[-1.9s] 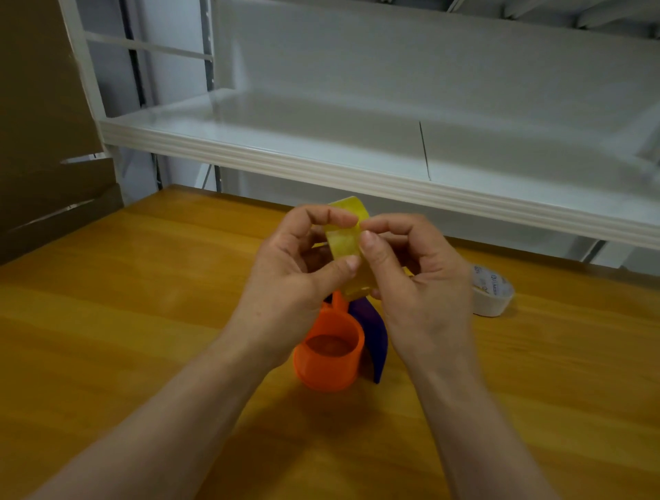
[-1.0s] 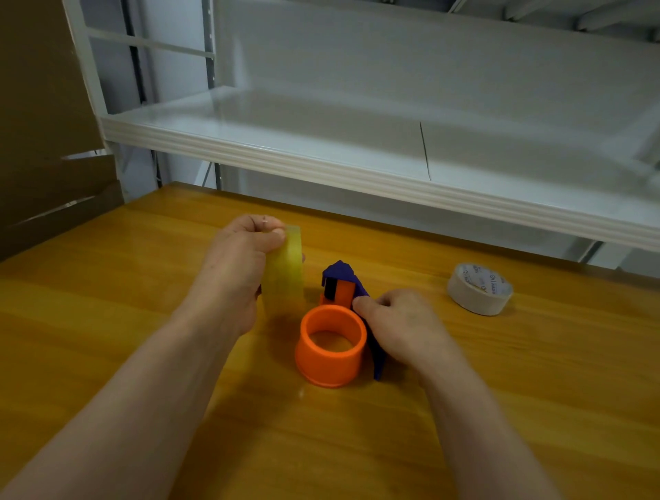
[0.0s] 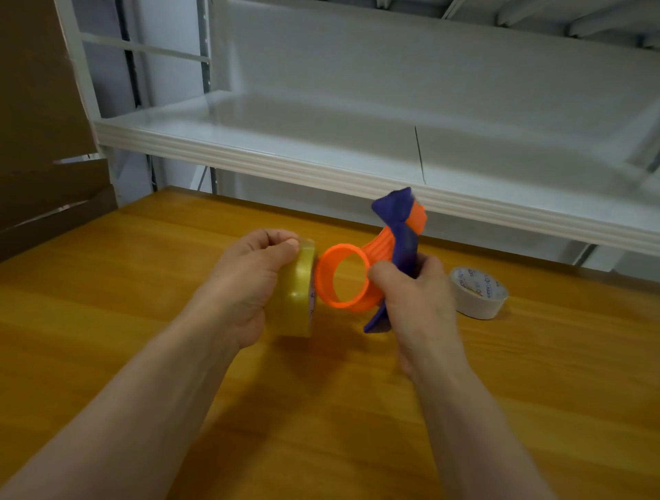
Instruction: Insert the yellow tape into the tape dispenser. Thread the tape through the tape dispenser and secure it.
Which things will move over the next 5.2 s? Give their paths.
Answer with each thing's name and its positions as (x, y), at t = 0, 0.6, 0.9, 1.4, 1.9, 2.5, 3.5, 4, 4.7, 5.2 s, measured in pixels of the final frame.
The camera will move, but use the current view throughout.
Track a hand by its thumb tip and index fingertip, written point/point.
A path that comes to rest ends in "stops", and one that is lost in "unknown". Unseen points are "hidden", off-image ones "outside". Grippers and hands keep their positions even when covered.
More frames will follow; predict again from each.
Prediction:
yellow tape roll: (295, 289) (300, 274) (297, 272) (293, 268) hidden hidden (330, 290) (338, 294) (360, 290) (364, 273)
orange and blue tape dispenser: (379, 263) (346, 245) (341, 247) (327, 252) (304, 260) (301, 271) (332, 325) (341, 335) (348, 353) (359, 333)
left hand: (297, 241)/(302, 240) (291, 231)/(295, 230) (284, 227)/(291, 229) (277, 228)/(288, 229) (294, 251)/(297, 236) (289, 241)/(301, 226) (342, 273)/(333, 274) (345, 257)/(351, 269) (347, 338)/(353, 237) (369, 370)/(376, 309)
right hand: (367, 265)/(390, 252) (317, 284)/(358, 244) (310, 284)/(350, 247) (284, 283)/(337, 244) (270, 294)/(320, 255) (328, 244)/(320, 252) (342, 284)/(338, 268) (347, 271)/(351, 274) (376, 269)/(377, 270) (378, 263)/(381, 263)

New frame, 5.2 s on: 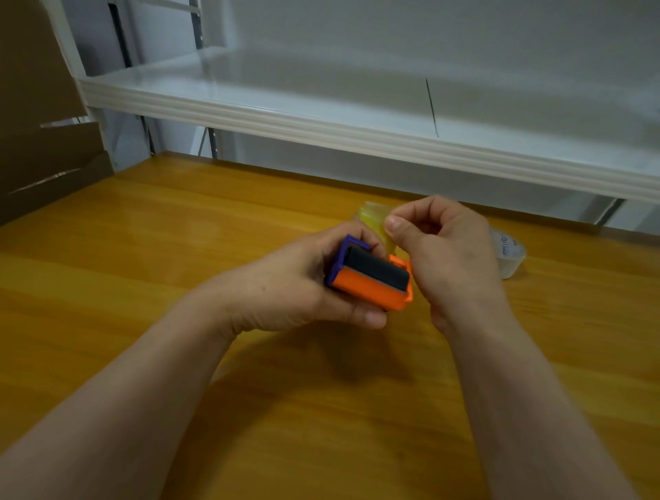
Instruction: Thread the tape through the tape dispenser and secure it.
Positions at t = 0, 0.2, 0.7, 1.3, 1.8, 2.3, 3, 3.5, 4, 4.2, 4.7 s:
yellow tape roll: (373, 225) (378, 223) (371, 219) (379, 220) (381, 218) (390, 205) (380, 203) (381, 207) (370, 196) (369, 195) (370, 188)
orange and blue tape dispenser: (369, 273) (370, 261) (365, 254) (374, 256) (371, 254) (373, 244) (371, 240) (379, 246) (371, 246) (369, 243) (365, 231)
left hand: (380, 326)/(387, 263) (383, 309)/(392, 268) (376, 301)/(387, 270) (387, 307)/(397, 256) (378, 309)/(392, 258) (382, 290)/(388, 254) (382, 287)/(388, 255) (393, 296)/(388, 262) (377, 293)/(380, 259) (369, 291)/(376, 258) (380, 278)/(390, 247)
right hand: (388, 216)/(391, 215) (394, 211)/(397, 211) (395, 201)/(395, 201) (389, 200)/(407, 189) (396, 202)/(397, 191) (411, 189)/(412, 182) (412, 183)/(408, 179) (417, 179)/(410, 184) (410, 184)/(402, 185) stops

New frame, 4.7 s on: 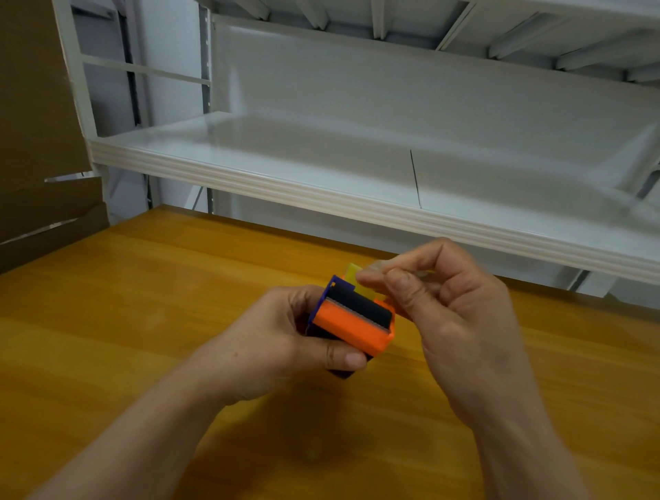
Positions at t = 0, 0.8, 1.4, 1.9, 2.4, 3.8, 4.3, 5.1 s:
yellow tape roll: (357, 278) (364, 284) (360, 278) (357, 277) (365, 277) (354, 273) (333, 258) (341, 248)
orange and blue tape dispenser: (351, 320) (357, 322) (353, 321) (353, 320) (358, 318) (358, 315) (350, 301) (345, 289)
left hand: (365, 367)/(374, 338) (369, 372)/(378, 336) (364, 370)/(377, 335) (365, 373)/(375, 344) (369, 371)/(380, 332) (371, 364)/(371, 328) (367, 344)/(365, 307) (360, 339)/(361, 299)
right hand: (392, 273)/(385, 274) (404, 271)/(398, 271) (398, 296)/(383, 300) (393, 304)/(382, 307) (394, 290)/(392, 282) (358, 260)/(349, 262) (348, 256)/(337, 254) (366, 244)/(351, 237)

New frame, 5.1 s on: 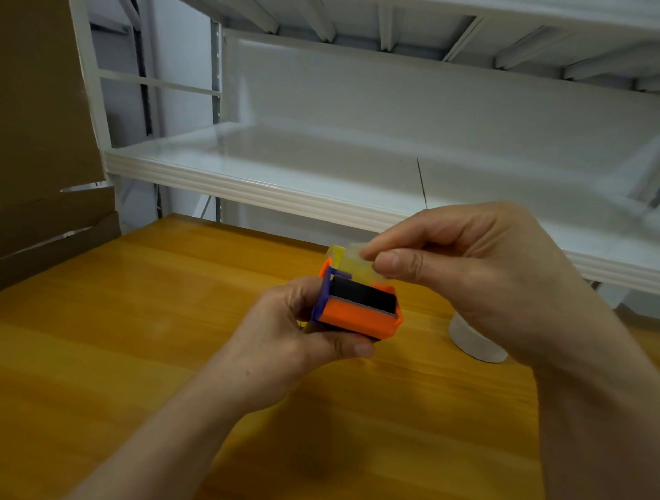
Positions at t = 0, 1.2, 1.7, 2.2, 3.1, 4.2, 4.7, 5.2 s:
yellow tape roll: (353, 264) (342, 262) (338, 268) (339, 262) hidden (312, 257) (317, 264) (321, 271)
orange and blue tape dispenser: (357, 304) (360, 306) (354, 317) (355, 310) (338, 298) (324, 304) (334, 302) (344, 299)
left hand: (372, 355)/(372, 314) (384, 359)/(339, 219) (379, 373)/(342, 237) (383, 362)/(346, 231) (370, 321)/(342, 251) (368, 329)/(324, 226) unknown
right hand: (379, 261)/(364, 253) (369, 247)/(353, 255) (358, 256)/(344, 262) (360, 242)/(346, 247) (340, 255)/(318, 235) (360, 282)/(343, 253) unknown

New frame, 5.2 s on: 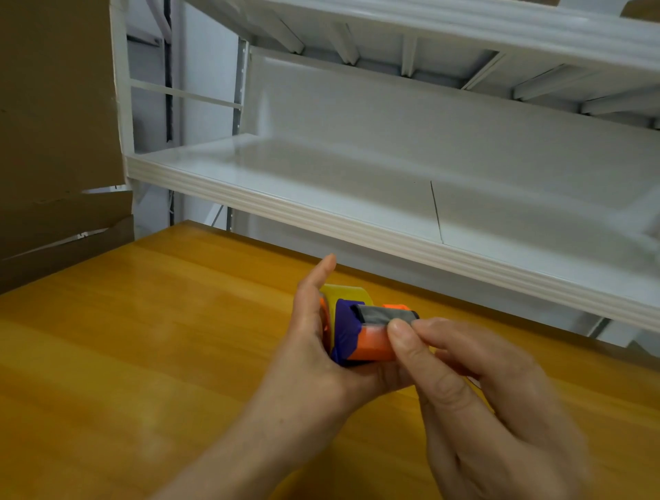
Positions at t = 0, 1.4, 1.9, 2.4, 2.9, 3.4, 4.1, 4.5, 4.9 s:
yellow tape roll: (343, 300) hidden (320, 338) hidden hidden hidden (342, 332) (356, 318) (358, 311)
orange and blue tape dispenser: (365, 331) (354, 372) (354, 371) (365, 368) (359, 376) (355, 358) (385, 346) (404, 333) (401, 335)
left hand: (426, 395)/(346, 237) (390, 352)/(383, 324) (401, 358)/(377, 321) (387, 356)/(384, 316) (362, 333)/(394, 333) (347, 302)/(375, 296) (390, 334)/(389, 302) (407, 379)/(347, 262) (408, 382)/(366, 264)
right hand: (406, 357)/(398, 332) (336, 411)/(370, 300) (346, 399)/(373, 296) (356, 397)/(385, 296) (346, 405)/(374, 307) (370, 388)/(413, 306) (338, 400)/(390, 305) (361, 390)/(407, 301) (359, 389)/(407, 301)

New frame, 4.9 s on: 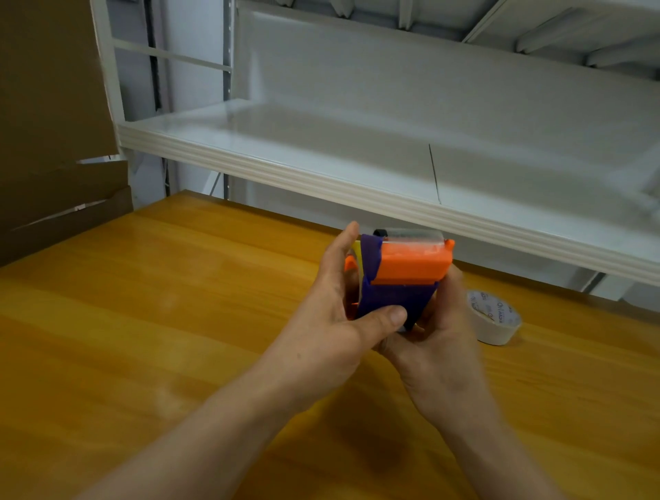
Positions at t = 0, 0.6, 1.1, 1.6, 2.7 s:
yellow tape roll: (358, 260) hidden hidden (405, 265) hidden
orange and blue tape dispenser: (398, 280) (372, 280) (354, 275) (373, 296) (366, 320)
left hand: (405, 319)/(364, 215) (381, 300)/(371, 239) (355, 287)/(363, 259) (319, 306)/(319, 280) (285, 305)/(292, 277)
right hand: (360, 330)/(404, 250) (355, 333)/(420, 234) (372, 320)/(379, 307) (372, 331)/(389, 326) (371, 333)/(380, 314)

